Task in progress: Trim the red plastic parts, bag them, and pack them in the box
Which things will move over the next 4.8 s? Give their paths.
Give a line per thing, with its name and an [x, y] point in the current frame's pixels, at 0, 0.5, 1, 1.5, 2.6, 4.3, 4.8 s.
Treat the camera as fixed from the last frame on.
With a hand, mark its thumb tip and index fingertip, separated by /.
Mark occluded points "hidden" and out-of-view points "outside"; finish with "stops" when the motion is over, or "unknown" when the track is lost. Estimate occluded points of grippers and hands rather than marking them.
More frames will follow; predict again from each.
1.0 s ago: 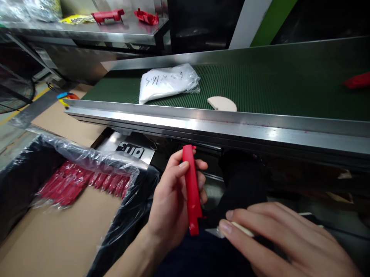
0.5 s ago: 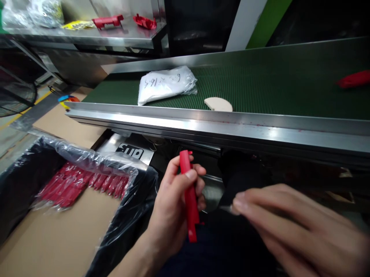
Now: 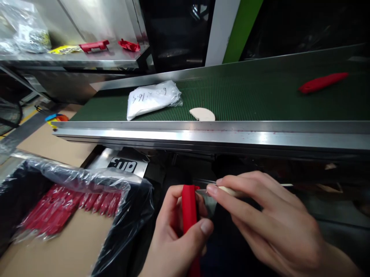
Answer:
red plastic housing: [190, 229] [191, 229] [191, 228] [199, 234] [195, 239] [231, 98] [231, 98]
red plastic housing: [323, 82] [323, 82] [323, 82] [323, 82] [323, 82] [260, 178] [209, 238]
cream-handled trimming knife: [237, 192] [245, 190] [237, 198] [245, 188] [268, 189] hidden [257, 203]
left hand: [215, 215]/[198, 201] [210, 218]/[203, 205] [206, 221]/[207, 202] [210, 241]/[213, 220] [199, 207]/[215, 227] [307, 163]/[280, 155] [206, 204]/[218, 206]
right hand: [232, 205]/[210, 191] [240, 200]/[217, 188] [237, 206]/[213, 196] [244, 202]/[221, 188] [256, 200]/[240, 190] [285, 198]/[280, 180] [246, 210]/[229, 195]

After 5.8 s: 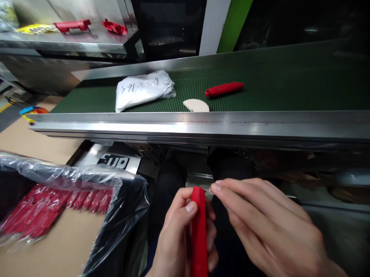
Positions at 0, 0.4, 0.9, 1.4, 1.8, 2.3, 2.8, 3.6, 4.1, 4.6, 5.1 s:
red plastic housing: [199, 232] [197, 233] [193, 218] [190, 204] [199, 224] [201, 225] [201, 229] [212, 243] [205, 246] [211, 252] [186, 193]
cream-handled trimming knife: [240, 196] [237, 207] [237, 232] [247, 232] [247, 188] [248, 189] [262, 192] [265, 192] [255, 190] [277, 177] [223, 234]
left hand: [193, 198]/[205, 201] [192, 196]/[201, 198] [191, 182]/[198, 185] [186, 169]/[190, 174] [225, 213]/[208, 200] [228, 217]/[209, 204] [224, 225]/[213, 214] [212, 223]/[238, 227] [202, 215]/[231, 228] [211, 221]/[242, 248] [172, 159]/[194, 152]
right hand: [234, 204]/[215, 194] [236, 218]/[212, 205] [231, 242]/[210, 233] [253, 238]/[227, 233] [244, 201]/[222, 188] [242, 199]/[222, 187] [261, 200]/[241, 187] [262, 201]/[242, 188] [252, 207]/[228, 204] [273, 185]/[257, 174] [224, 244]/[202, 242]

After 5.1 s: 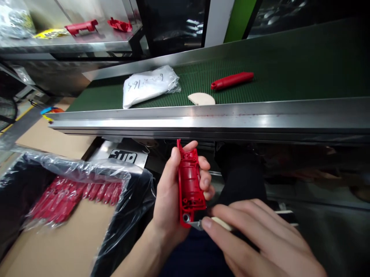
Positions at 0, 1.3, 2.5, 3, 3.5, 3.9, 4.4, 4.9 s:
red plastic housing: [190, 183] [165, 164] [144, 161] [131, 163] [115, 165] [164, 168] [225, 151] [217, 186]
cream-handled trimming knife: [228, 225] [285, 94] stops
small clear plastic bag: hidden hidden hidden hidden [141, 104] [178, 155] [198, 174] [203, 178]
left hand: [177, 151]/[198, 144] [154, 156]/[159, 160] [130, 156]/[140, 155] unknown
right hand: [229, 234]/[207, 230] [241, 108]/[233, 100] [171, 121]/[158, 121] [149, 90]/[153, 88] [134, 98]/[143, 109] [187, 141]/[186, 134] [252, 173]/[246, 165] [248, 205]/[232, 201]

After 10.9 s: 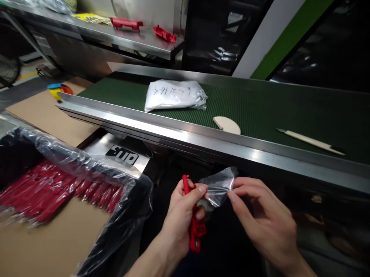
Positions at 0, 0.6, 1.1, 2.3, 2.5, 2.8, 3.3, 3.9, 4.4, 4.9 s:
red plastic housing: [192, 214] [204, 224] [212, 206] [242, 200] [239, 203] [241, 203] [237, 218] [218, 208] [199, 221] [188, 214]
small clear plastic bag: [219, 186] [223, 204] [234, 206] [215, 210] [216, 210] [220, 212] [215, 210] [205, 208] [194, 222] [186, 226]
left hand: [205, 183]/[194, 189] [224, 203]/[211, 202] [218, 206]/[217, 197] [201, 198]/[196, 198] [202, 195]/[197, 195] [206, 193]/[199, 194] [207, 193]/[202, 195] [200, 206]/[202, 207] [182, 219]/[192, 216] [173, 217]/[179, 216]
right hand: [231, 196]/[231, 196] [226, 208]/[225, 212] [246, 218]/[235, 204] [271, 225]/[279, 218] [269, 231]/[277, 223] [273, 219]/[269, 213] [273, 262]/[267, 249] [242, 239]/[235, 231] [230, 241]/[212, 236] [210, 222]/[202, 218]

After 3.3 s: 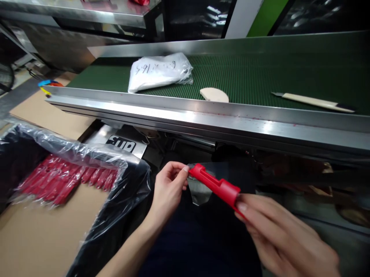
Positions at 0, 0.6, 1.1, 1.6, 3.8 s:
red plastic housing: [216, 187] [199, 180] [184, 193] [172, 188] hidden
small clear plastic bag: [199, 183] [190, 182] [179, 195] [171, 199] hidden
left hand: [190, 167]/[188, 170] [185, 181]/[187, 181] [169, 193]/[177, 190] [159, 191]/[164, 190] unknown
right hand: [250, 223]/[239, 210] [222, 206]/[211, 198] [214, 209]/[195, 205] [194, 194]/[185, 190] unknown

